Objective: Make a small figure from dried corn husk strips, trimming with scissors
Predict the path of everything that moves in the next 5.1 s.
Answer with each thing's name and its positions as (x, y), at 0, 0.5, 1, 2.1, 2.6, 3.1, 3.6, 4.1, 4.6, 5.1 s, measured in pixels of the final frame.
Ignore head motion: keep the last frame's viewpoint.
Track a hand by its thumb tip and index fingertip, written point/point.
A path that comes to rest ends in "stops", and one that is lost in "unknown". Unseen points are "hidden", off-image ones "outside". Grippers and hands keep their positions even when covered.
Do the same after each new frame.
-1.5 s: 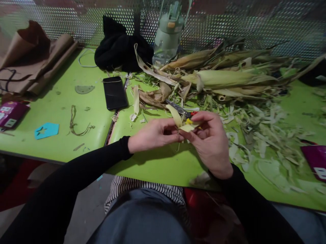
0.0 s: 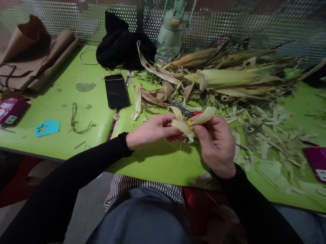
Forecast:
knotted corn husk strip figure: (185, 125) (183, 122) (183, 121) (184, 125) (184, 126) (185, 129) (183, 134) (179, 132) stops
left hand: (187, 130)/(185, 131) (184, 119)/(182, 122) (184, 122)/(184, 121) (184, 130)/(177, 132) (194, 140)/(183, 147) (185, 129)/(178, 146) (183, 126)/(178, 141) (180, 127)/(181, 139) (179, 131)/(172, 144) (182, 140)/(179, 139)
right hand: (194, 125)/(192, 121) (187, 130)/(183, 126) (186, 128)/(180, 125) (183, 132)/(198, 117) (182, 129)/(191, 121) (193, 128)/(189, 123) (187, 131)/(184, 131) (184, 134)/(182, 133) (181, 137)/(181, 140) (186, 134)/(185, 137)

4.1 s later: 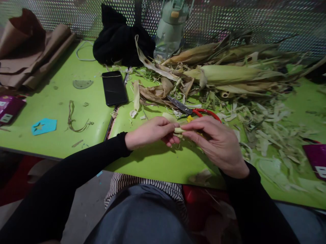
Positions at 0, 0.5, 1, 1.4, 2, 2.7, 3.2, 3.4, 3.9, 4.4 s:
knotted corn husk strip figure: (178, 129) (177, 130) (179, 130) (179, 133) (184, 127) (185, 127) (184, 127) (182, 123) (191, 125) (197, 129)
left hand: (180, 125)/(180, 137) (178, 129)/(171, 142) (181, 138)/(178, 137) (178, 143)/(176, 141) (188, 141)/(185, 137) (189, 137)/(183, 138) (190, 137)/(184, 136) (192, 136)/(186, 133) (192, 139)/(195, 121) (190, 146)/(194, 120)
right hand: (183, 131)/(181, 130) (181, 134)/(181, 137) (185, 132)/(185, 135) (182, 137)/(182, 141) (189, 130)/(186, 131) (186, 131)/(189, 130) (189, 127)/(184, 125) (191, 131)/(181, 127) (195, 120)/(186, 118) (214, 110)/(212, 115)

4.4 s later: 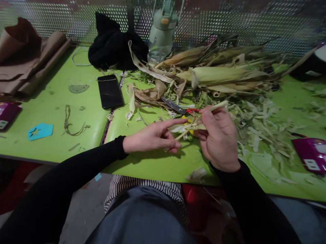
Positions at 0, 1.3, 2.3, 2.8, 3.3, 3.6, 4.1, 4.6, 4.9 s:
knotted corn husk strip figure: (190, 127) (180, 134) (170, 120) (173, 119) (179, 124) (181, 127) (185, 129) (181, 129) (182, 133)
left hand: (183, 145)/(188, 120) (182, 145)/(178, 146) (175, 123)/(170, 133) (174, 120)/(174, 127) (176, 124)/(172, 128) (179, 124)/(176, 128) (183, 125)/(178, 130) (181, 137)/(178, 135) (183, 143)/(180, 143)
right hand: (203, 109)/(203, 114) (175, 128)/(176, 129) (174, 126)/(176, 132) (181, 124)/(179, 123) (182, 121)/(181, 127) (188, 121)/(183, 122) (193, 121)/(186, 120) (184, 123)/(183, 132) (185, 122)/(186, 131)

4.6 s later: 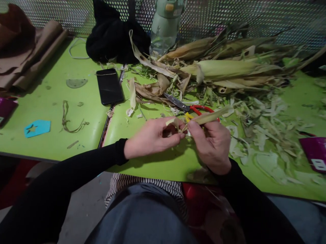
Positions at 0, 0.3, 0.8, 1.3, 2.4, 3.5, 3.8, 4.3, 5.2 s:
knotted corn husk strip figure: (185, 127) (187, 131) (176, 116) (181, 123) (177, 117) (179, 118) (177, 119) (179, 125) (181, 123)
left hand: (185, 135)/(182, 133) (188, 142)/(184, 142) (181, 119)/(175, 120) (193, 129)/(179, 129) (182, 114)/(174, 115) (180, 123)/(175, 117) (176, 126)/(174, 119) (186, 138)/(176, 136) (183, 126)/(183, 136)
right hand: (188, 121)/(187, 130) (190, 119)/(191, 129) (178, 123)/(179, 132) (187, 126)/(193, 142) (178, 136)/(169, 138) (182, 122)/(183, 123) (179, 127)/(180, 126) (177, 126)/(186, 126) (181, 125)/(184, 126)

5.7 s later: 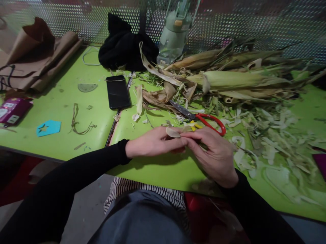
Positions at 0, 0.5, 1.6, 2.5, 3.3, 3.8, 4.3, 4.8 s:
knotted corn husk strip figure: (178, 133) (180, 132) (181, 144) (185, 141) (183, 138) (183, 139) (180, 125) (184, 125)
left hand: (190, 141)/(185, 149) (185, 134)/(180, 150) (180, 140)/(173, 152) (183, 140)/(190, 145) (181, 143)/(188, 139) (188, 145)/(190, 146) (184, 129)/(184, 128) (189, 129)/(189, 125)
right hand: (183, 137)/(180, 135) (182, 137)/(179, 129) (183, 144)/(183, 146) (190, 140)/(187, 142) (189, 142)/(183, 144) (186, 139)/(183, 139) (177, 133)/(175, 141) (173, 142)/(174, 150)

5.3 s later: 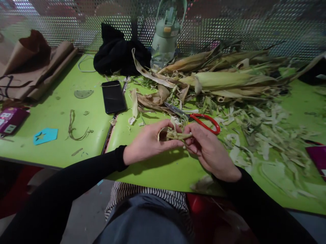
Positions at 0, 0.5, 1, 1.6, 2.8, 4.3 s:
knotted corn husk strip figure: (176, 135) (174, 136) (182, 150) (178, 141) (177, 136) (182, 141)
left hand: (186, 143)/(178, 134) (176, 141)/(174, 137) (187, 158)/(181, 155) (179, 146)/(175, 143) (179, 140)/(175, 136) (184, 141)/(178, 142)
right hand: (188, 125)/(185, 137) (186, 135)/(186, 135) (183, 130)/(187, 136) (174, 142)/(174, 136) (178, 137)/(178, 136) (186, 133)/(182, 138)

